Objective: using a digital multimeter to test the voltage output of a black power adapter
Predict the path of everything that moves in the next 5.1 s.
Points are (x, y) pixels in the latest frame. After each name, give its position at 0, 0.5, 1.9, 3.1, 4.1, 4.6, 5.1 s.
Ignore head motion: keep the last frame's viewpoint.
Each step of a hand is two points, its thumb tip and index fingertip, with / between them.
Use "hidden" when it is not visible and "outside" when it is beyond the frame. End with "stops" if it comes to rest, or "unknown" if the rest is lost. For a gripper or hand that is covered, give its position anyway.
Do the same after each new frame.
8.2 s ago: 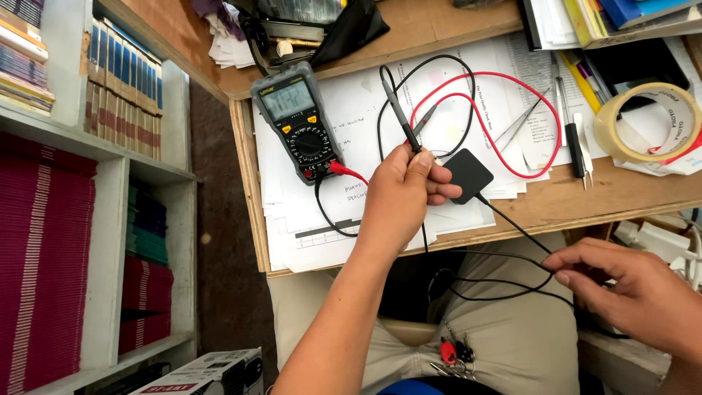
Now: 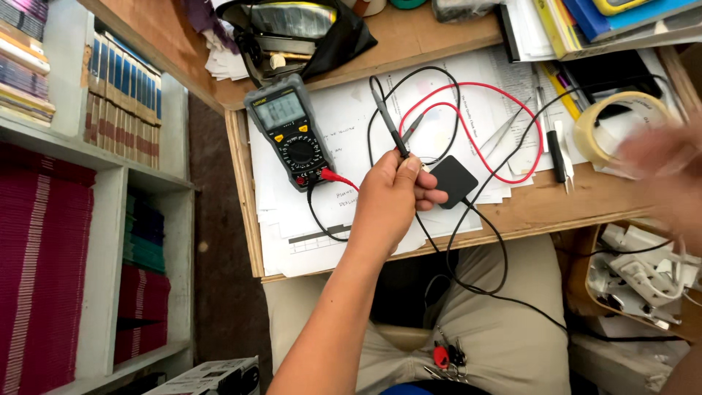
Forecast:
right hand: (584, 190)/(586, 192) (499, 257)/(516, 237) (505, 207)/(506, 199) (461, 261)/(459, 259) (506, 260)/(506, 258) (601, 230)/(599, 217) (546, 257)/(556, 250)

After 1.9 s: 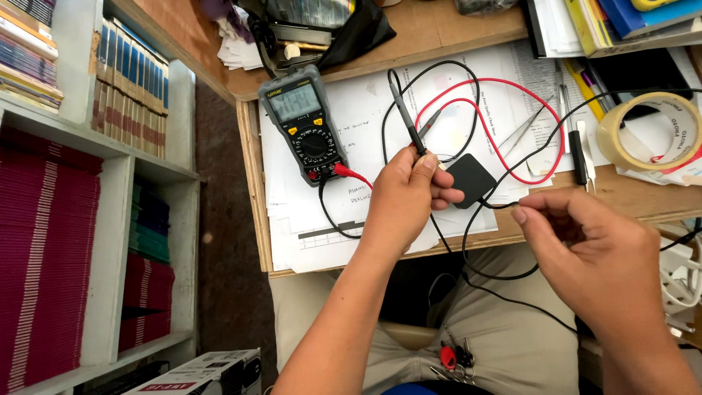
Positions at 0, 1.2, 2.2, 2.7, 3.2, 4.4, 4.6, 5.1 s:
right hand: (526, 211)/(526, 203) (474, 264)/(472, 262) (522, 265)/(522, 262) (622, 237)/(620, 224) (563, 263)/(574, 256) (539, 272)/(541, 261) (543, 268)/(543, 259) (572, 212)/(568, 208)

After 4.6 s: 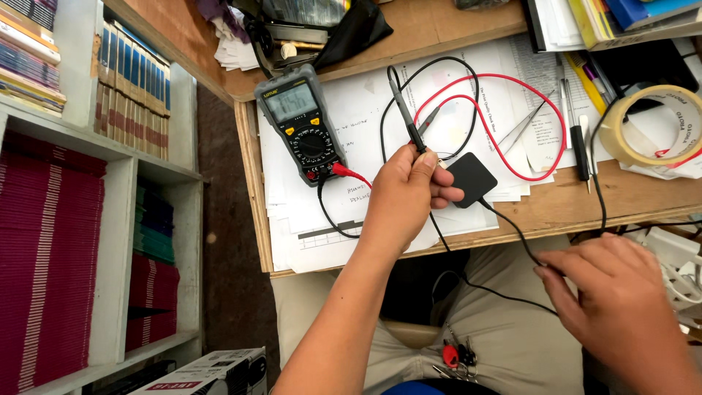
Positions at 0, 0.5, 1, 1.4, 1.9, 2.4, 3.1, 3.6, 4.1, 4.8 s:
right hand: (544, 265)/(543, 256) (573, 208)/(568, 205) (568, 213)/(557, 207) (545, 222)/(553, 222) (491, 279)/(491, 258) (452, 283)/(451, 269) (510, 235)/(503, 220) (538, 195)/(530, 187) (531, 202)/(524, 197) (530, 199)/(524, 194)

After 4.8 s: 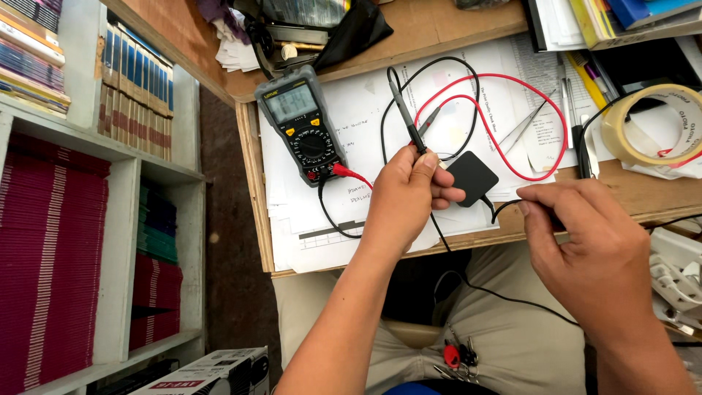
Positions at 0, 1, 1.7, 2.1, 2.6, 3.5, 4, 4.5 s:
black power adapter with cable: (472, 178) (476, 200) stops
red and black multimeter test probes: (414, 131) (430, 128) stops
left hand: (429, 156)/(439, 172) (444, 166)/(452, 181) stops
right hand: (533, 197)/(526, 192) (492, 312)/(483, 304) (485, 275)/(495, 277) (485, 265)/(491, 261) (472, 301)/(470, 298) (553, 239)/(541, 237) (548, 239)/(536, 238) (546, 241)/(534, 238)

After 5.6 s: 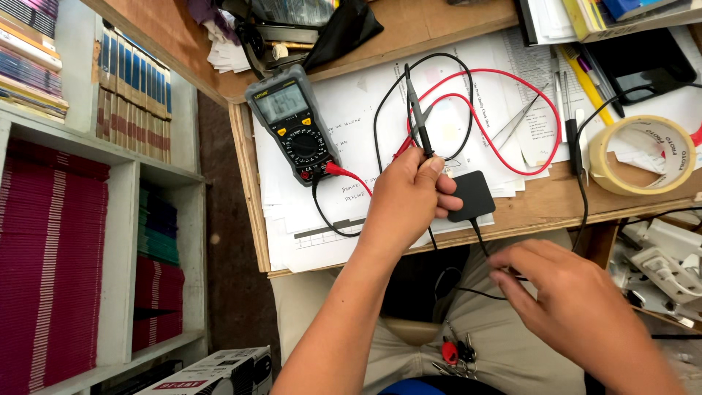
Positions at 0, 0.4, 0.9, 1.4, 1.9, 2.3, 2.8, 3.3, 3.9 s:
right hand: (501, 279)/(495, 267) (510, 259)/(503, 247) (521, 233)/(511, 221) (514, 220)/(507, 212) (507, 261)/(503, 256) (482, 264)/(472, 251) (525, 221)/(511, 214) (519, 239)/(512, 233) (496, 323)/(508, 314)

